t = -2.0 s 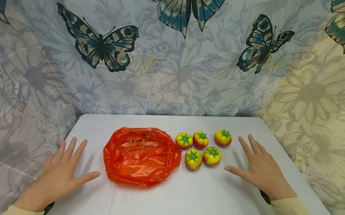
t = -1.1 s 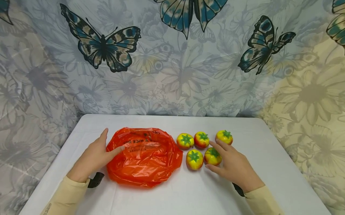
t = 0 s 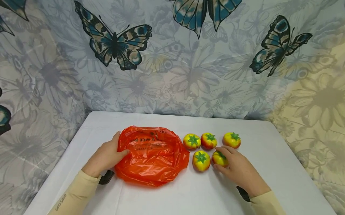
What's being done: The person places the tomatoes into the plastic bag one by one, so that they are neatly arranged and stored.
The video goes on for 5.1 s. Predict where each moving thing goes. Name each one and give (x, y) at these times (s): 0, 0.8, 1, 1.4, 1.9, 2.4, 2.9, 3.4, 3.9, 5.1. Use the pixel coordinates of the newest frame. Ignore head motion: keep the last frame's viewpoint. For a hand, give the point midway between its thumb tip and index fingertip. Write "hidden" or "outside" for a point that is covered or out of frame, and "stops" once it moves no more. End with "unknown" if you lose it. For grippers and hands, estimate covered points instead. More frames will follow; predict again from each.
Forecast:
yellow-red tomato: (220, 158) (192, 140) (173, 139) (151, 139) (141, 140) (140, 140) (139, 142) stops
right hand: (219, 159) (191, 139) (173, 139) (149, 139) (140, 140) (139, 139) (138, 142) (139, 144) (139, 145) (185, 153)

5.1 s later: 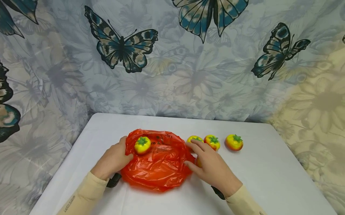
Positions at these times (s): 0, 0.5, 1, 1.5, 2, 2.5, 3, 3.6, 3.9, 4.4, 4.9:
yellow-red tomato: (204, 163) (204, 163) (204, 162) (204, 156) (194, 147) (176, 140) (160, 139) (158, 141) (159, 142) stops
right hand: (190, 155) (206, 162) (205, 162) (205, 157) (194, 148) (175, 141) (160, 140) (158, 140) (159, 141) stops

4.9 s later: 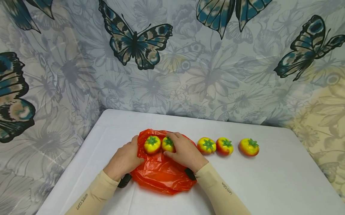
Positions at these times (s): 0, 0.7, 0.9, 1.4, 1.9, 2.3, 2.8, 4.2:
right hand: (169, 144) (169, 145) (169, 144) (183, 143) (231, 140) (250, 137) (252, 141) (251, 142)

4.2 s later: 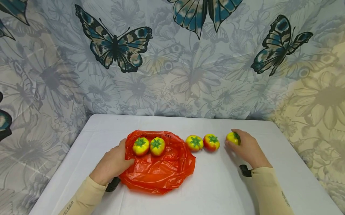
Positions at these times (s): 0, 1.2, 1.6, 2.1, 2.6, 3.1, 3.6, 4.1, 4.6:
yellow-red tomato: (233, 139) (230, 134) (215, 135) (184, 131) (156, 139) (143, 153) (138, 163) (137, 165) (137, 166)
right hand: (234, 137) (230, 132) (215, 132) (183, 129) (153, 139) (140, 154) (137, 165) (136, 167) (136, 167)

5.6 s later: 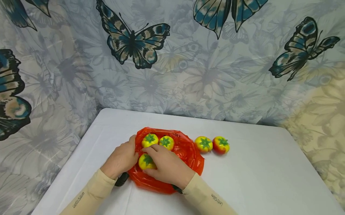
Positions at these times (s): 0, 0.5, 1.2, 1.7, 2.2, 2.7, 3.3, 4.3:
yellow-red tomato: (220, 145) (220, 145) (220, 145) (222, 144) (221, 144) (222, 143) (226, 140) (223, 139)
right hand: (148, 161) (191, 146) (224, 139) (223, 142) (222, 142) (222, 142) (227, 139) (224, 138)

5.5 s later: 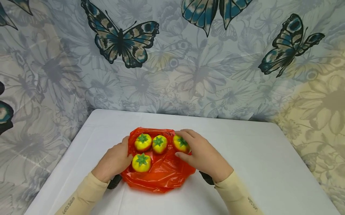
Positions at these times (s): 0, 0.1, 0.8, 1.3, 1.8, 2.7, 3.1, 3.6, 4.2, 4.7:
yellow-red tomato: (182, 143) (178, 145) (163, 158) (161, 161) (160, 164) (159, 167) (159, 167) (160, 167) stops
right hand: (180, 144) (176, 146) (162, 161) (161, 166) (159, 167) (159, 171) (159, 171) (159, 171) (171, 154) (196, 137)

